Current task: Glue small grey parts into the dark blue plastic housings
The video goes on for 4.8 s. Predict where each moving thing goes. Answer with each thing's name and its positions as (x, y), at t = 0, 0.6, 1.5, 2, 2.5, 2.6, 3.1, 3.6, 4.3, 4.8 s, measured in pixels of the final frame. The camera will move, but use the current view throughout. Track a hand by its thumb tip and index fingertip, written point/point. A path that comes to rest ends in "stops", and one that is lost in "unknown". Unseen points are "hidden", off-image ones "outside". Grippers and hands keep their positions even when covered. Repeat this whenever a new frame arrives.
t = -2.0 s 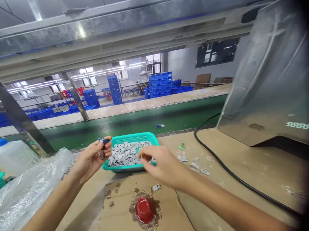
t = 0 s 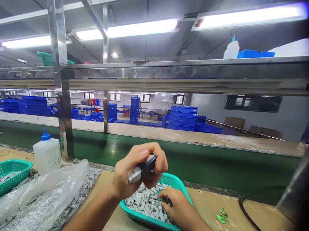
dark blue plastic housing: (144, 167) (152, 177) (169, 189) (50, 129) (8, 214) (8, 214) (8, 214) (8, 214) (8, 214) hidden
dark blue plastic housing: (125, 158) (125, 158) (125, 158) (125, 158) (125, 158) (125, 158) (122, 163) (119, 171) outside outside
small grey part: hidden hidden hidden hidden hidden hidden hidden (162, 192) outside outside
left hand: (151, 150)/(158, 169) (160, 158)/(167, 179) (179, 203)/(207, 202) (44, 119)/(57, 117) outside/(5, 190) (2, 184)/(16, 179) (115, 154)/(114, 151) (125, 161)/(129, 165) outside outside

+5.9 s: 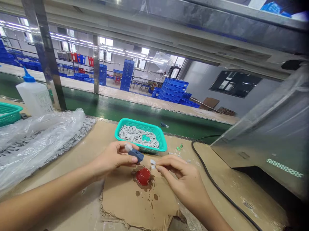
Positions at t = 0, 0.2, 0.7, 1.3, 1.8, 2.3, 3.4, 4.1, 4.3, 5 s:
dark blue plastic housing: (135, 153) (137, 158) (139, 162) (110, 118) (104, 114) (100, 111) stops
dark blue plastic housing: (165, 125) (165, 125) (165, 125) (165, 125) (165, 125) (158, 108) (113, 135) (111, 130) (110, 129) (122, 134)
small grey part: (153, 163) (151, 157) (144, 163) hidden hidden hidden hidden hidden hidden hidden
small grey part: hidden hidden hidden hidden hidden (151, 134) (145, 149) (148, 173) stops
left hand: (139, 158)/(138, 149) (141, 166)/(140, 157) (143, 170)/(143, 161) (115, 115)/(119, 110) (126, 114)/(125, 111) (145, 119)/(144, 118) (148, 148)/(135, 140) (137, 140)/(137, 137) (142, 137)/(141, 131) (145, 141)/(144, 134)
right hand: (159, 164)/(155, 167) (155, 161)/(152, 158) (150, 168)/(143, 167) (153, 139)/(145, 132) (150, 142)/(144, 141) (152, 135)/(148, 134) (152, 151)/(143, 152) (156, 177)/(147, 176) stops

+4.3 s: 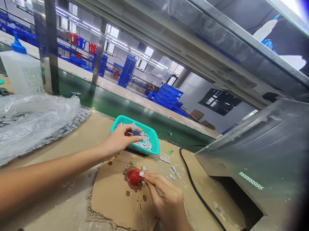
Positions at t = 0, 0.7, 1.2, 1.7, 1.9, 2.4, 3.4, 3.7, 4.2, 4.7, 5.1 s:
dark blue plastic housing: (136, 132) (140, 137) (146, 146) (147, 151) (145, 152) (144, 147) (131, 119) (117, 108) (98, 105) stops
dark blue plastic housing: (169, 133) (169, 133) (169, 133) (169, 133) (169, 133) (169, 133) (169, 133) (169, 133) (141, 110) (174, 111) (144, 109)
small grey part: (141, 174) (142, 174) (161, 156) (153, 155) (151, 154) (149, 149) hidden hidden hidden hidden hidden
left hand: (143, 139)/(142, 133) (145, 143)/(145, 136) (149, 153)/(148, 146) (151, 159)/(150, 151) (150, 161)/(149, 153) (152, 155)/(151, 147) (139, 117)/(141, 116) (123, 107)/(123, 107) (132, 113)/(132, 112) (152, 122)/(143, 120) (142, 123)/(134, 119)
right hand: (150, 181)/(141, 179) (150, 181)/(141, 179) (166, 162)/(160, 160) (159, 160)/(154, 158) (157, 160)/(151, 158) (154, 161)/(148, 152) (152, 137)/(148, 128) (144, 146)/(140, 142) (150, 146)/(143, 143) (151, 147)/(143, 145) (153, 139)/(145, 137)

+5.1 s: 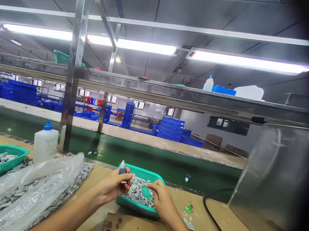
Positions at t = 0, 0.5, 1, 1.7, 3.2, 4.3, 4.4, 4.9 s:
dark blue plastic housing: (123, 169) (111, 175) (127, 195) (122, 196) (135, 211) (112, 155) stops
dark blue plastic housing: (188, 177) (188, 177) (188, 177) (188, 177) (188, 177) (188, 177) (188, 177) (127, 159)
small grey part: hidden (149, 180) (143, 205) outside (147, 213) hidden hidden hidden
left hand: (134, 174)/(127, 170) (121, 174)/(122, 183) (142, 201)/(143, 196) (133, 196)/(129, 188) (143, 223)/(142, 210) (114, 160)/(115, 149) (114, 159)/(115, 149) (128, 155)/(128, 156)
right hand: (154, 189)/(145, 189) (151, 182)/(154, 184) (154, 207)/(147, 210) outside (152, 219)/(149, 216) (150, 203)/(140, 199) (151, 202)/(141, 202) (154, 199)/(144, 198)

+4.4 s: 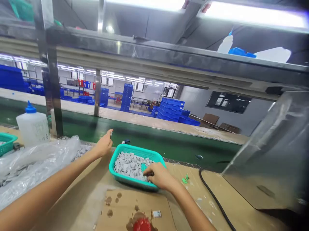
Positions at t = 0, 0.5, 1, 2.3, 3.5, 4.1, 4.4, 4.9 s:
dark blue plastic housing: (126, 142) (123, 139) (132, 165) (133, 183) (142, 194) (131, 169) (115, 136) (99, 134)
small grey part: hidden hidden (137, 165) (142, 223) (142, 197) hidden hidden hidden
left hand: (112, 139)/(113, 130) (128, 135)/(127, 136) (142, 169)/(138, 171) (133, 191)/(134, 182) (135, 204)/(138, 202) (130, 171)/(129, 165) (116, 134)/(117, 129) (133, 137)/(132, 134)
right hand: (152, 176)/(141, 176) (154, 174)/(144, 173) (142, 168)/(134, 156) (151, 226)/outside (150, 203)/(143, 202) (141, 188)/(131, 174) (140, 172)/(136, 158) (147, 172)/(138, 169)

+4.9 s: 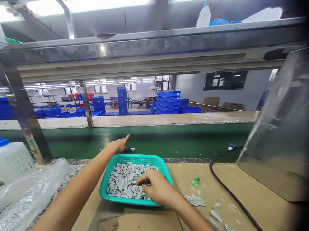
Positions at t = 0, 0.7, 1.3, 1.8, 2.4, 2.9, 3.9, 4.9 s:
dark blue plastic housing: (129, 150) (101, 182) (84, 204) (94, 217) (103, 219) outside (110, 228) (94, 166)
small grey part: hidden (133, 181) outside outside outside outside (124, 222) hidden
left hand: (129, 145)/(128, 142) (116, 186)/(115, 183) outside/(96, 210) (112, 214)/(106, 230) (109, 223)/(108, 218) outside/(116, 220) outside/(118, 216) (105, 147)/(106, 142)
right hand: (147, 187)/(136, 185) (140, 181)/(133, 182) outside outside outside outside (129, 229)/(129, 223) unknown

